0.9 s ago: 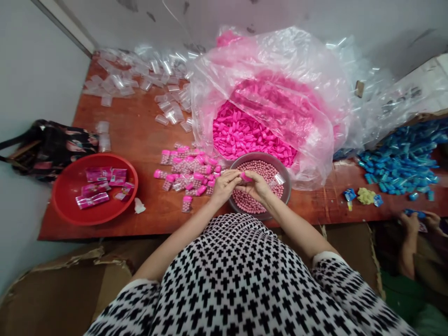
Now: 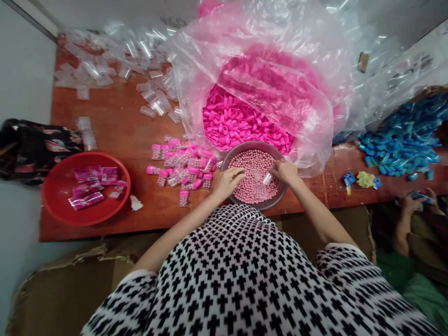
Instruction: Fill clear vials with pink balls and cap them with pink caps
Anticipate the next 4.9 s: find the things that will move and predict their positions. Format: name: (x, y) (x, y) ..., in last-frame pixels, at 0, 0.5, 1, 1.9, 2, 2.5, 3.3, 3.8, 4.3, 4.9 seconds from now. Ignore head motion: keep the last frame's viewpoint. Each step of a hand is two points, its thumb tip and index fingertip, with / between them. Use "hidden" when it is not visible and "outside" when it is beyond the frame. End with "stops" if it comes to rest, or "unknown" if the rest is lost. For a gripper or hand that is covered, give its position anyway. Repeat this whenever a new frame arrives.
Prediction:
clear plastic vial: (268, 178) (251, 174) (233, 178) (245, 176) (245, 177) (239, 174) (232, 156) (236, 168) (236, 175) (239, 179)
pink cap: hidden hidden hidden hidden hidden hidden (266, 137) (248, 168) stops
left hand: (245, 175)/(247, 172) (250, 178)/(249, 173) (223, 174)/(225, 170) (244, 178)/(245, 170) (242, 178)/(244, 170) (235, 176)/(239, 173) (240, 160)/(241, 158) (240, 166)/(239, 163) (240, 174)/(243, 167) (240, 173)/(242, 167)
right hand: (271, 171)/(275, 168) (252, 178)/(251, 168) (240, 179)/(236, 181) (247, 179)/(243, 176) (245, 180)/(244, 177) (242, 183)/(245, 180) (261, 142)/(263, 137) (246, 169)/(245, 164) (242, 174)/(244, 169) (250, 183)/(245, 168)

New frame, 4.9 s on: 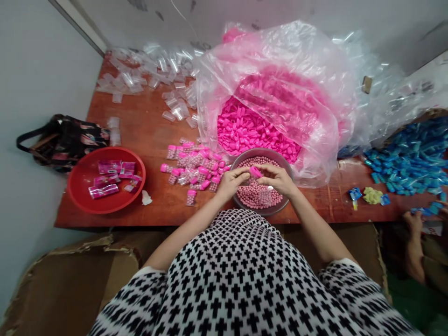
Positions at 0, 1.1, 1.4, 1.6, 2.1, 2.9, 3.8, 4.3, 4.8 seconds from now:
clear plastic vial: (249, 175) (225, 175) (204, 164) hidden hidden hidden hidden hidden hidden
pink cap: (255, 172) (231, 171) (209, 159) hidden hidden hidden hidden hidden hidden
clear plastic vial: (266, 179) (266, 179) (259, 179) (260, 179) (255, 178) (246, 180) (257, 177) (243, 170) (241, 166)
left hand: (249, 173)/(251, 168) (226, 174)/(228, 170) (211, 163)/(210, 155) (235, 177)/(237, 172) (255, 178)/(250, 176) unknown
right hand: (258, 183)/(254, 169) (246, 175)/(242, 173) (260, 179)/(259, 175) (258, 182)/(259, 179) (259, 178)/(255, 176) (248, 184)/(245, 185) (257, 182)/(257, 180) (280, 145)/(278, 145) (282, 138)/(284, 137)

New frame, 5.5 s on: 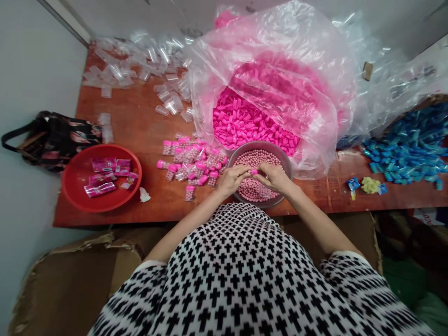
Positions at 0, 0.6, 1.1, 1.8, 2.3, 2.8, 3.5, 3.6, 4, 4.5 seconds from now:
clear plastic vial: (248, 173) (246, 170) (249, 171) (231, 161) (212, 147) (225, 156) (229, 162) (226, 161) (207, 159) hidden
pink cap: (254, 172) (251, 166) (254, 167) (236, 157) (217, 140) (229, 152) (234, 155) (231, 156) (214, 153) hidden
clear plastic vial: (266, 175) (266, 175) (266, 175) (266, 175) (266, 175) hidden hidden hidden (268, 176) (251, 165)
left hand: (252, 174)/(255, 172) (248, 170)/(249, 165) (249, 170)/(250, 166) (233, 160)/(235, 156) (212, 147)/(215, 144) (224, 153)/(229, 151) (228, 156)/(232, 153) (222, 154)/(226, 151) (213, 159)/(213, 153) (251, 169)/(251, 166)
right hand: (254, 176)/(257, 175) (257, 168)/(252, 162) (258, 166)/(253, 164) (238, 153)/(234, 158) (222, 128)/(220, 133) (226, 148)/(225, 151) (239, 145)/(225, 158) (246, 145)/(234, 159) (268, 174)/(271, 173) (256, 164)/(255, 165)

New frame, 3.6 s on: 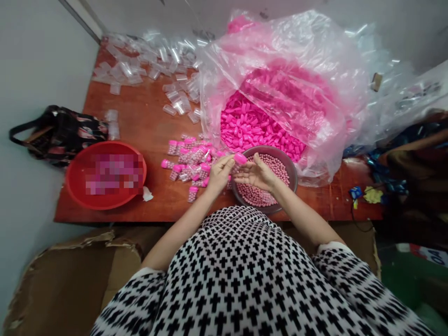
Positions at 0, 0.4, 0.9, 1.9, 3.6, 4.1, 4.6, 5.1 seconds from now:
clear plastic vial: (234, 165) (214, 161) hidden hidden hidden hidden hidden hidden
pink cap: (240, 160) (222, 156) hidden hidden hidden hidden hidden hidden
clear plastic vial: hidden (274, 181) (259, 169) (250, 171) (252, 166) (270, 166) (275, 181) (263, 180)
pink cap: hidden hidden hidden hidden hidden (269, 168) (281, 174) (273, 175)
left hand: (232, 158)/(234, 155) (221, 161)/(220, 156) (259, 173)/(258, 171) (247, 175)/(247, 166) (256, 168)/(255, 167) (267, 170)/(264, 166) (272, 184)/(268, 179) (263, 181)/(263, 176)
right hand: (256, 150)/(242, 163) (273, 179)/(276, 177) (263, 169)/(262, 169) (252, 174)/(253, 170) (300, 144)/(297, 143) (271, 175)/(267, 170) (274, 178)/(277, 170) (271, 179)/(270, 171)

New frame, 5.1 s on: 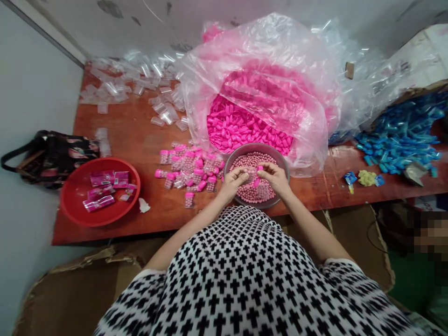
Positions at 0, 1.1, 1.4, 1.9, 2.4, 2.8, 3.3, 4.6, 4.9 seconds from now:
clear plastic vial: (249, 174) (247, 174) (243, 171) (247, 173) (240, 172) (190, 164) hidden hidden hidden
pink cap: (260, 169) (252, 171) (247, 165) (253, 170) (245, 169) (196, 159) hidden hidden hidden
clear plastic vial: hidden hidden hidden hidden hidden hidden hidden (244, 156) (241, 177)
left hand: (250, 175)/(250, 171) (251, 175)/(254, 174) (245, 168)/(246, 164) (247, 173)/(250, 168) (241, 170)/(244, 167) (196, 162)/(197, 157) (201, 157)/(203, 152) (238, 166)/(234, 149) (235, 180)/(234, 173)
right hand: (258, 172)/(257, 165) (249, 179)/(249, 175) (255, 166)/(251, 160) (256, 169)/(250, 165) (243, 165)/(240, 168) (237, 145)/(236, 145) (232, 131)/(230, 131) (244, 156)/(241, 155) (246, 178)/(244, 181)

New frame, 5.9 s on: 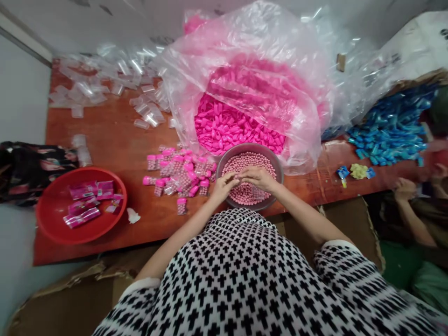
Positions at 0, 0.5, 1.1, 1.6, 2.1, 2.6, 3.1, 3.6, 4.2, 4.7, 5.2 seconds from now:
clear plastic vial: (237, 177) (233, 175) (238, 168) (235, 168) (233, 162) (238, 172) (233, 169) (233, 171) (236, 174) (234, 183) (230, 182)
pink cap: hidden hidden hidden (276, 140) (277, 144) (247, 174) (239, 164) (237, 165) (241, 171) (238, 178) (235, 177)
left hand: (239, 180)/(240, 174) (236, 175)/(238, 170) (242, 171)/(243, 164) (237, 170)/(239, 165) (236, 165)/(237, 160) (237, 175)/(240, 169) (234, 170)/(235, 165) (237, 175)/(239, 169) (241, 179)/(241, 182) (238, 186)/(236, 193) (232, 182)/(235, 179)
right hand: (242, 180)/(237, 180) (255, 165)/(252, 163) (258, 152)/(252, 150) (274, 139)/(275, 139) (273, 145)/(271, 141) (254, 178)/(241, 173) (243, 175)/(242, 168) (243, 173)/(238, 167) (244, 180)/(244, 179) (242, 189)/(242, 185) (237, 188)/(230, 171)

